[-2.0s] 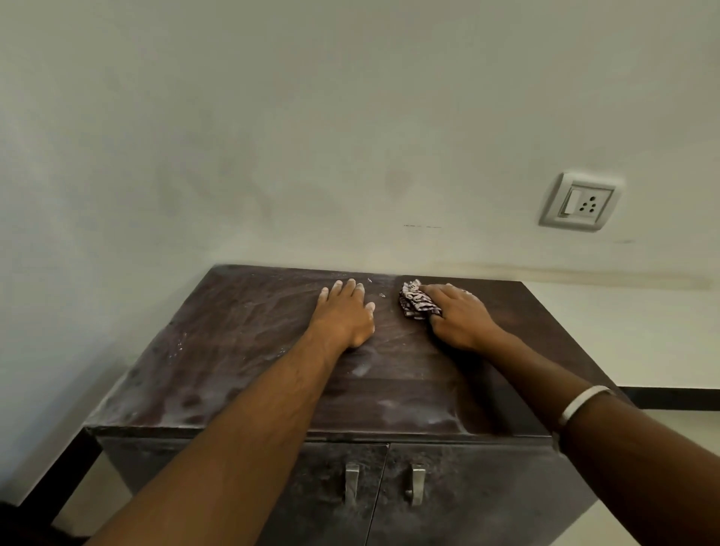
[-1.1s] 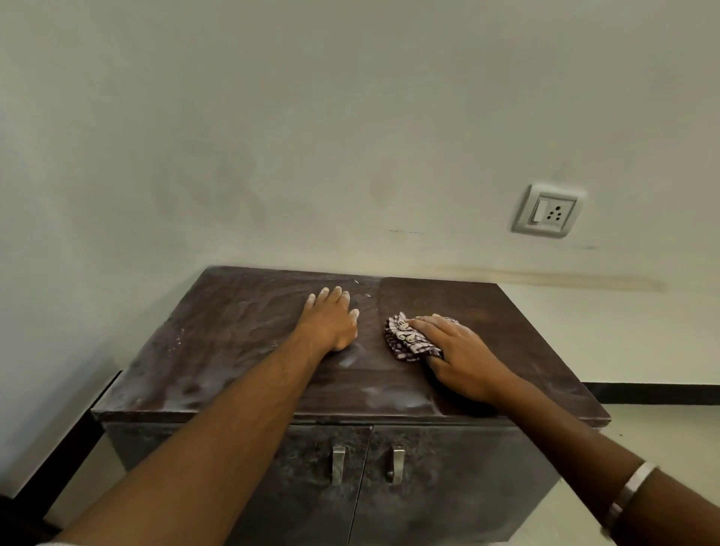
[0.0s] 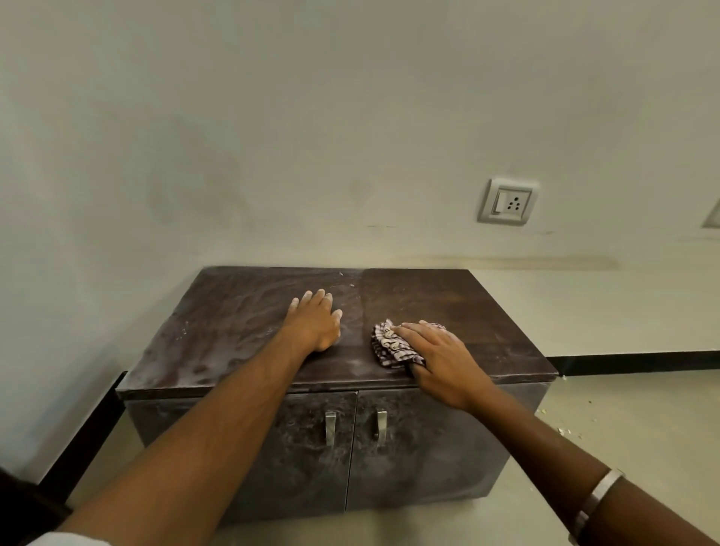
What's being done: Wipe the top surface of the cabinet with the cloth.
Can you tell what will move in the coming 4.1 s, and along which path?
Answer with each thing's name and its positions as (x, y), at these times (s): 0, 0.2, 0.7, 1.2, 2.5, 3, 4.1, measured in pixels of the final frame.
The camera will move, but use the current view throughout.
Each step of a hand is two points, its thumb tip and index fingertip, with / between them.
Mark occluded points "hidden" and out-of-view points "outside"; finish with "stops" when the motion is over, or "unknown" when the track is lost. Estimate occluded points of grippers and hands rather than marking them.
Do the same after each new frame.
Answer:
checkered cloth: (399, 343) (389, 337) (402, 345) (462, 348) (481, 322) (375, 316) (319, 358)
left hand: (337, 312)/(326, 291) (338, 314)/(328, 293) (336, 319)/(326, 298) (367, 322)/(357, 300) (365, 313)/(354, 291) (348, 305)/(337, 287) (267, 330)/(261, 307)
right hand: (410, 362)/(395, 322) (395, 356)/(383, 314) (403, 363)/(395, 321) (465, 365)/(459, 326) (484, 334)/(488, 306) (376, 329)/(374, 296) (319, 376)/(315, 334)

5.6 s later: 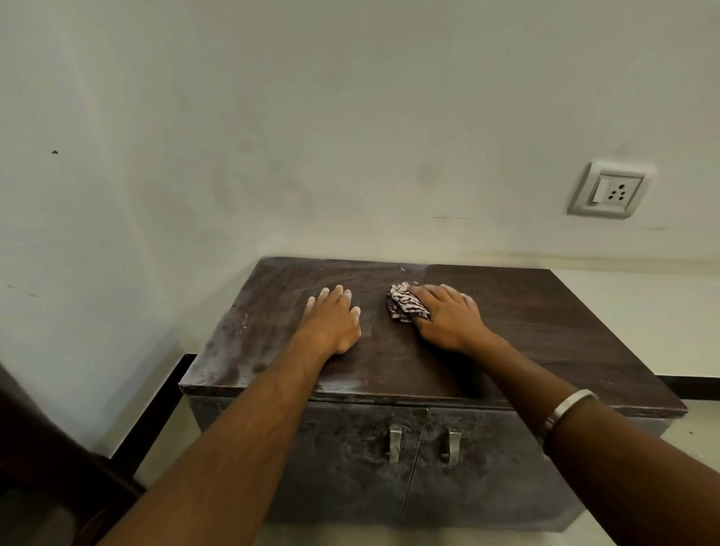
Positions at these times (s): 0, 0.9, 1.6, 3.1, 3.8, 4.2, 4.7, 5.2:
checkered cloth: (409, 302) (394, 293) (404, 279) (433, 271) (536, 284) (472, 286) (421, 304) (582, 324)
left hand: (355, 309)/(346, 287) (369, 299)/(359, 279) (359, 295)/(351, 276) (368, 291)/(358, 272) (414, 298)/(405, 276) (398, 299)/(390, 276) (391, 309)/(382, 286) (474, 330)/(465, 301)
right hand: (412, 314)/(408, 283) (397, 305)/(390, 276) (412, 289)/(403, 264) (433, 283)/(437, 258) (540, 298)/(542, 271) (474, 302)/(477, 273) (428, 318)/(423, 286) (591, 342)/(592, 309)

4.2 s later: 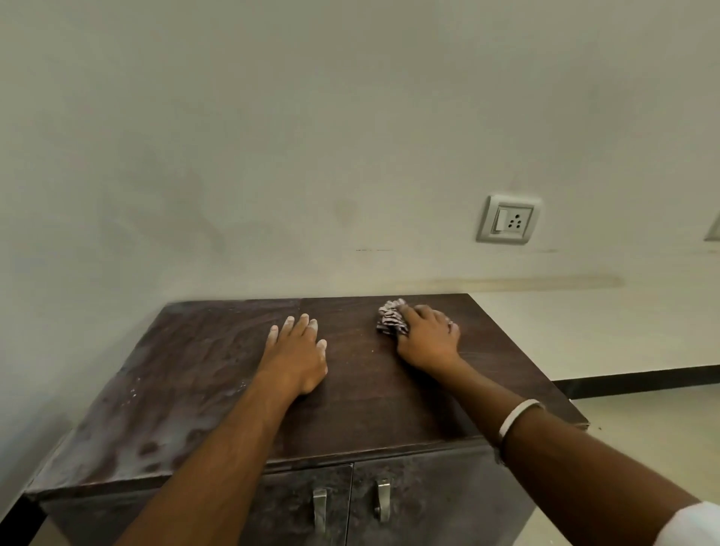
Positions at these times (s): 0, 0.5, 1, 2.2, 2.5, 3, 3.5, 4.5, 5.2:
checkered cloth: (396, 317) (345, 343) (497, 347) (509, 393) (508, 394) (316, 413) (170, 434) (172, 402) (345, 353)
left hand: (321, 340)/(313, 314) (313, 351)/(304, 327) (399, 365)/(389, 335) (408, 393)/(396, 357) (406, 390)/(392, 354) (246, 391)/(237, 354) (136, 411)/(130, 375) (133, 392)/(126, 361) (218, 359)/(213, 332)
right hand: (399, 334)/(400, 303) (352, 358)/(346, 323) (506, 364)/(504, 331) (516, 412)/(512, 367) (512, 414)/(514, 369) (319, 442)/(318, 384) (181, 465)/(175, 404) (172, 436)/(173, 378) (353, 374)/(352, 332)

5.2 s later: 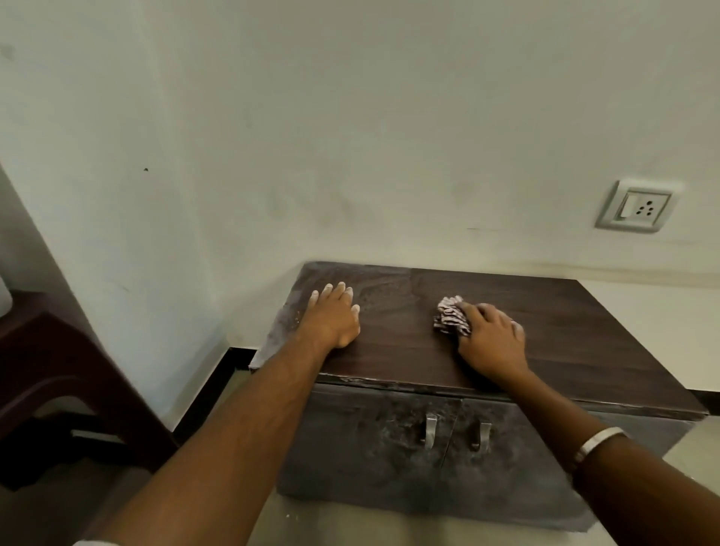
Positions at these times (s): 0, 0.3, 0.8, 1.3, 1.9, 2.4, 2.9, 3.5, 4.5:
checkered cloth: (454, 315) (458, 309) (331, 303) (460, 288) (339, 273) (445, 271) (532, 279) (365, 277) (562, 293)
left hand: (355, 305)/(348, 285) (346, 302)/(340, 281) (303, 295)/(296, 280) (372, 292)/(365, 274) (324, 279)/(317, 265) (380, 275)/(373, 261) (408, 288)/(402, 271) (327, 284)/(321, 273) (423, 293)/(417, 276)
right hand: (461, 333)/(462, 299) (462, 329)/(464, 294) (342, 320)/(334, 286) (464, 302)/(466, 274) (345, 286)/(342, 263) (456, 285)/(447, 259) (540, 294)/(537, 269) (355, 289)/(359, 265) (555, 304)/(556, 283)

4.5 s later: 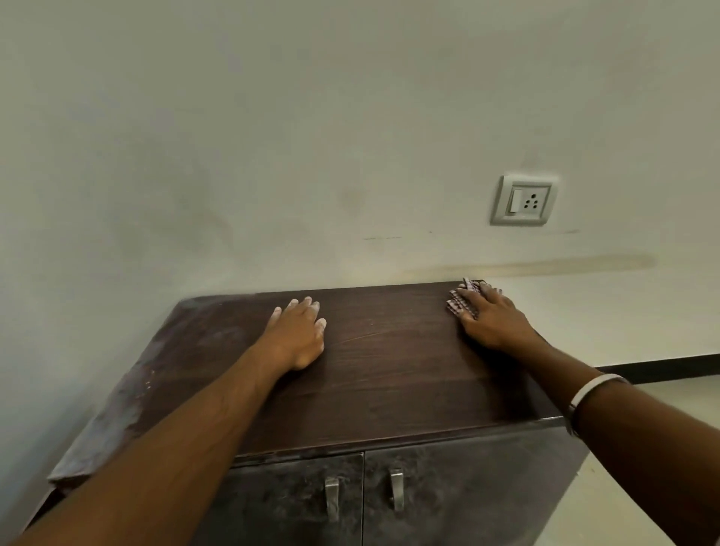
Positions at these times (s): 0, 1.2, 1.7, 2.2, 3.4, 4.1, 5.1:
checkered cloth: (468, 297) (506, 350) (393, 367) (98, 432) (124, 355) (256, 297) (147, 337)
left hand: (320, 320)/(314, 300) (358, 384)/(349, 351) (259, 397)/(253, 362) (52, 440)/(49, 407) (80, 382)/(79, 364) (146, 342)/(144, 330) (112, 364)/(108, 345)
right hand: (462, 310)/(462, 287) (495, 369)/(492, 338) (370, 395)/(373, 353) (83, 478)/(73, 430) (125, 370)/(106, 352) (262, 307)/(252, 290) (142, 359)/(137, 332)

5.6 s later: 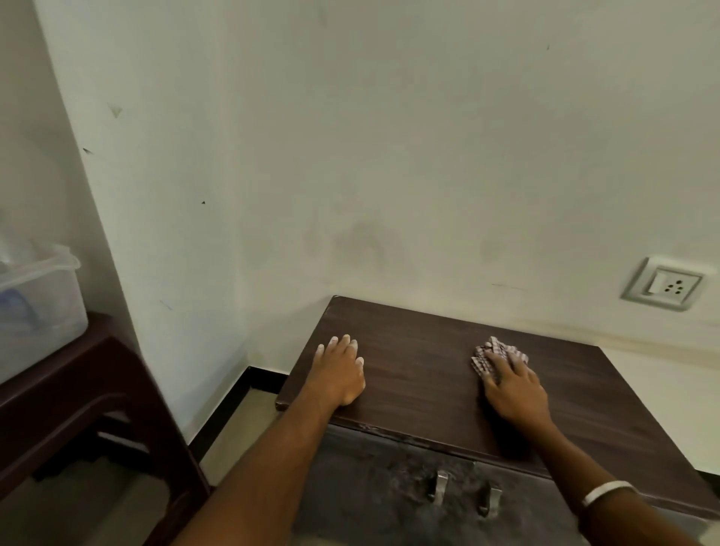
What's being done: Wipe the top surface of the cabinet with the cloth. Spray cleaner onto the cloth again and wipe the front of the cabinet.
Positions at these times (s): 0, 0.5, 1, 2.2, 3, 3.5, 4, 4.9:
checkered cloth: (496, 359) (388, 361) (278, 388) (203, 357) outside outside outside outside
clear spray bottle with blue nozzle: (11, 287) (11, 287) (11, 287) (11, 287) outside outside (20, 331) (117, 359)
left hand: (358, 357)/(353, 336) (309, 370)/(303, 347) (254, 390)/(249, 365) (221, 376)/(217, 331) outside outside outside outside
right hand: (485, 371)/(489, 352) (372, 380)/(376, 353) (277, 432)/(262, 383) (201, 338)/(210, 289) outside outside outside outside

